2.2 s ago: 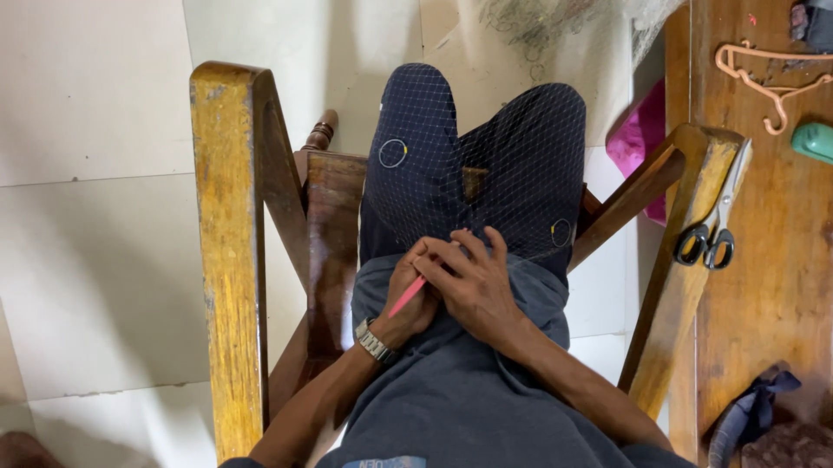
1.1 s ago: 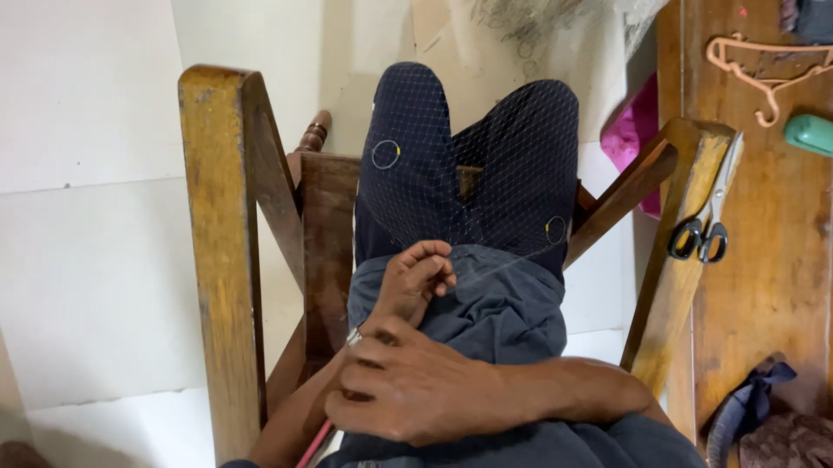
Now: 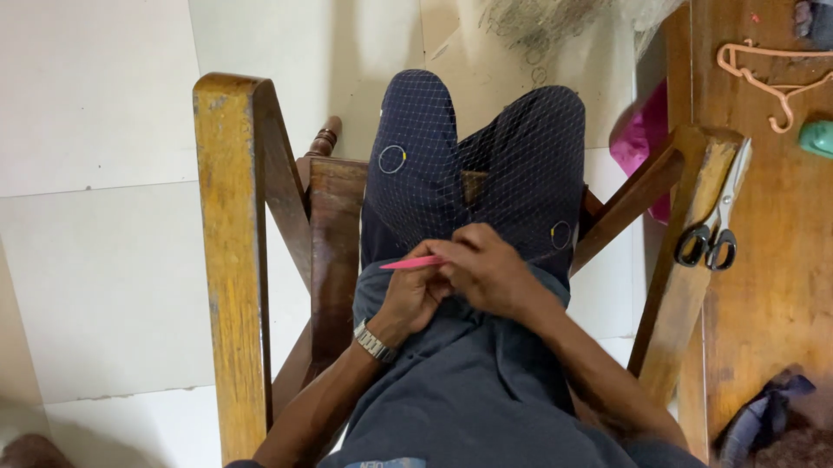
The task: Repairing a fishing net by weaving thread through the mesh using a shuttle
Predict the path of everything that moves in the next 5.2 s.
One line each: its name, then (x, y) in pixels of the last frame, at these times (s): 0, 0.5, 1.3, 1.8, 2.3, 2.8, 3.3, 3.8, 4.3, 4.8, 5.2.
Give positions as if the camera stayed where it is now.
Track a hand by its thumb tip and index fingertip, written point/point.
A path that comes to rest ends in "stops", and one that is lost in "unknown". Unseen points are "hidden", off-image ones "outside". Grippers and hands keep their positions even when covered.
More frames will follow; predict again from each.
pink netting shuttle: (427, 261) (411, 278) (378, 240) (486, 84) (517, 72) (542, 80) (418, 246) (364, 251) (356, 242) (394, 243) (405, 257)
black-handled scissors: (718, 214) (718, 214) (718, 214) (718, 214) (718, 214) (718, 214) (718, 214) (728, 212) (729, 224) (523, 279) (487, 247)
fine mesh fishing net with rings: (478, 179) (479, 178) (483, 167) (454, 182) (475, 181) (475, 180) (488, 164) stops
left hand: (444, 258)/(449, 247) (450, 266)/(443, 259) (442, 258)/(438, 255) (442, 253)/(443, 256) (442, 254)/(443, 257) (442, 250)/(442, 250) (419, 282)/(416, 260) (352, 217)/(384, 215) (378, 235)/(392, 233) (416, 240)/(424, 240) (428, 252)/(436, 256)
right hand: (445, 266)/(440, 254) (418, 272)/(420, 271) (391, 251)/(392, 250) (483, 93)/(480, 106) (514, 65)/(519, 73) (549, 84)/(538, 90) (436, 262)/(419, 244) (721, 247)/(740, 234) (716, 255)/(740, 234) (548, 299)/(501, 289) (506, 259)/(464, 259)

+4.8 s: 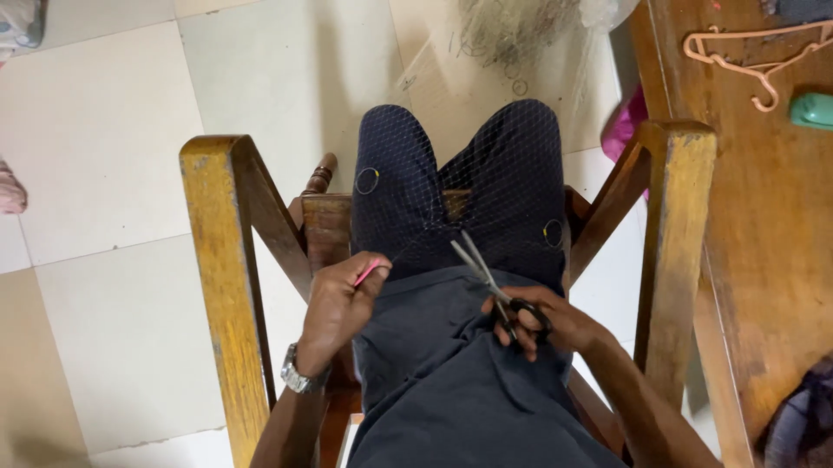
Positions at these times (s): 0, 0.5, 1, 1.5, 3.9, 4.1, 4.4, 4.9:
pink netting shuttle: (366, 273) (374, 286) (374, 288) (370, 286) (399, 307) (417, 322) (443, 357) (457, 231)
black-handled scissors: (497, 294) (456, 267) (450, 267) (452, 270) (699, 235) stops
fine mesh fishing net with rings: (461, 182) (461, 182) (461, 182) (461, 182) (462, 169) (471, 184) (504, 189) (543, 182)
left hand: (388, 268)/(395, 268) (397, 279)/(403, 282) (396, 281)/(402, 286) (391, 284)/(396, 283) (412, 296)/(420, 296) (437, 309)/(439, 314) (472, 346)/(465, 346) (482, 196)/(490, 219)
right hand: (519, 312)/(480, 306) (476, 277)/(440, 280) (470, 280)/(440, 282) (472, 293)/(441, 287) unknown

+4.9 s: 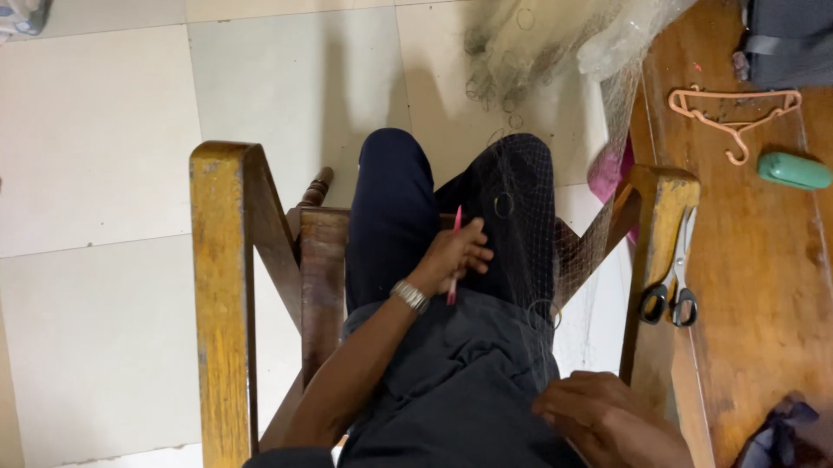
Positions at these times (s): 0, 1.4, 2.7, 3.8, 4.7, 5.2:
pink netting shuttle: (454, 255) (207, 217) (438, 324) (497, 275) (358, 278) (346, 295)
fine mesh fishing net with rings: (540, 214) (499, 134) (513, 198) (573, 217) (498, 209) (480, 210)
left hand: (481, 222)/(486, 245) (196, 181)/(190, 176) (463, 309)/(461, 308) (515, 237)/(534, 253) (385, 254)/(389, 246) (352, 260)/(361, 258)
right hand: (542, 413)/(531, 413) (809, 92)/(777, 99) (468, 319)/(459, 307) (632, 331)/(620, 332) (566, 325)/(564, 323) (514, 300)/(522, 297)

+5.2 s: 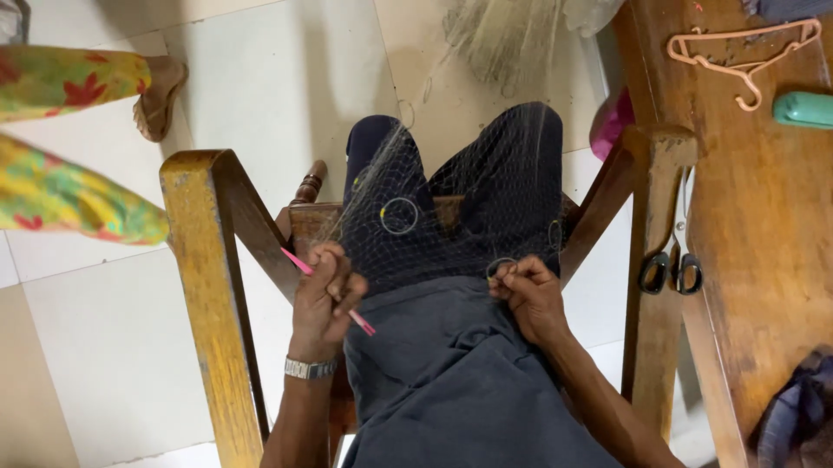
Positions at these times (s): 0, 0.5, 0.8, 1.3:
pink netting shuttle: (327, 290) (339, 296) (326, 298) (243, 324)
fine mesh fishing net with rings: (456, 189) (456, 197) (432, 203) (387, 211)
left hand: (329, 253)/(339, 251) (350, 259)/(360, 262) (340, 265)/(349, 272) (258, 295)/(267, 304)
right hand: (505, 277)/(513, 273) (506, 262)/(498, 246) (518, 241)/(492, 245) (507, 204)/(496, 212)

